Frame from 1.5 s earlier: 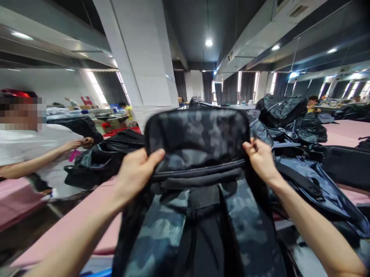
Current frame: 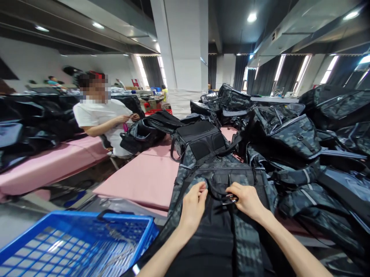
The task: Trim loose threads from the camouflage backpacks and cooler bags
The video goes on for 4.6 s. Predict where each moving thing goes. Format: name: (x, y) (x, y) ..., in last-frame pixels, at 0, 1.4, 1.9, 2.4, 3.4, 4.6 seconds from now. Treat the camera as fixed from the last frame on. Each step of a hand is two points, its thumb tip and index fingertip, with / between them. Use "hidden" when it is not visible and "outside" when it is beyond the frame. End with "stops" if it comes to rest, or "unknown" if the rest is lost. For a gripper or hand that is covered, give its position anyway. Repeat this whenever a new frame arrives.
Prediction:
camouflage backpack: (217, 223) (213, 247) (213, 244) (215, 245) (214, 241) (220, 273)
small thread snips: (230, 199) (296, 201) outside outside outside outside
left hand: (208, 190)/(209, 185) (172, 213)/(170, 195) outside/(153, 276) outside outside unknown
right hand: (231, 194)/(225, 191) (282, 199)/(285, 194) outside outside outside outside

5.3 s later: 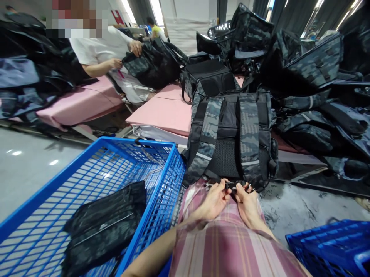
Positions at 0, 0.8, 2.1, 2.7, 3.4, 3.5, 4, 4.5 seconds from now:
camouflage backpack: (230, 138) (227, 136) (232, 127) (230, 131) (228, 132) (228, 133) (229, 135) (230, 135)
small thread snips: (247, 187) (258, 185) (270, 156) (266, 159) (280, 174) (270, 175) (266, 180) (254, 181)
left hand: (225, 179)/(226, 182) (206, 187)/(208, 180) (238, 150)/(236, 139) (247, 166)/(252, 161) (251, 167)/(248, 172) (252, 168)/(248, 173) (244, 173)/(248, 178) (234, 177)/(236, 182)
right hand: (238, 184)/(245, 189) (252, 186)/(256, 177) (262, 158)/(265, 161) (259, 158)/(263, 163) (272, 174)/(278, 167) (272, 180)/(273, 174) (271, 181)/(267, 176) (259, 183)/(258, 179)

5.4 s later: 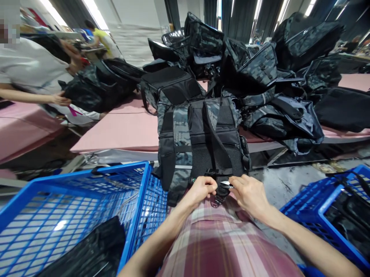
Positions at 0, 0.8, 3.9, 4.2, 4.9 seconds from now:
camouflage backpack: (201, 145) (200, 145) (202, 139) (196, 136) (184, 141)
small thread snips: (227, 183) (229, 184) (194, 102) (203, 84) (223, 89)
right hand: (233, 187)/(231, 186) (232, 186)/(231, 188) (193, 102)/(192, 103) (201, 84)/(203, 86) (217, 90)/(220, 84)

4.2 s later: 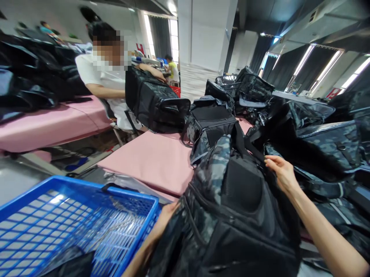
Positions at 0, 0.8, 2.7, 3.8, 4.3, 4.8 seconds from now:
camouflage backpack: (231, 212) (215, 218) (117, 250) stops
camouflage backpack: (338, 204) (338, 204) (338, 204) (313, 213) (232, 203) (200, 180)
small thread snips: (268, 160) (337, 224) (324, 231) outside (349, 270) (269, 145)
left hand: (184, 200)/(185, 205) (185, 232)/(179, 225) unknown
right hand: (266, 162)/(266, 160) (326, 224)/(326, 206) (320, 225)/(315, 222) outside (345, 269)/(332, 262) (267, 148)/(264, 146)

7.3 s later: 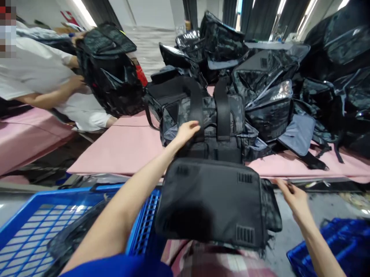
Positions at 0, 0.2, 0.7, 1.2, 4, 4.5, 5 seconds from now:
camouflage backpack: (211, 165) (209, 167) (205, 166) (210, 162) (201, 185) (200, 189) (199, 197)
small thread snips: (289, 186) (266, 182) (275, 207) (279, 199) (283, 212) (268, 212) (250, 213)
left hand: (197, 125)/(195, 122) (165, 171)/(169, 170) (163, 208)/(163, 214) (160, 197)/(169, 200) unknown
right hand: (277, 182)/(274, 179) (259, 181)/(259, 176) (266, 204)/(264, 203) (269, 196)/(268, 196) (271, 205)/(269, 205) unknown

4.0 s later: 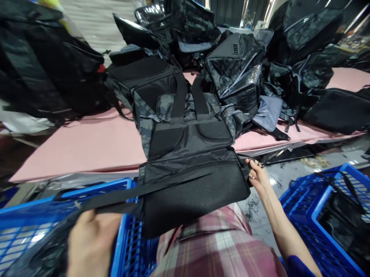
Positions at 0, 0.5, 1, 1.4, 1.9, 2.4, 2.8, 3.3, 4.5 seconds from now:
small thread snips: (258, 164) (247, 165) (232, 165) (219, 166) (222, 174) (217, 180) (219, 164) (219, 166) (214, 169)

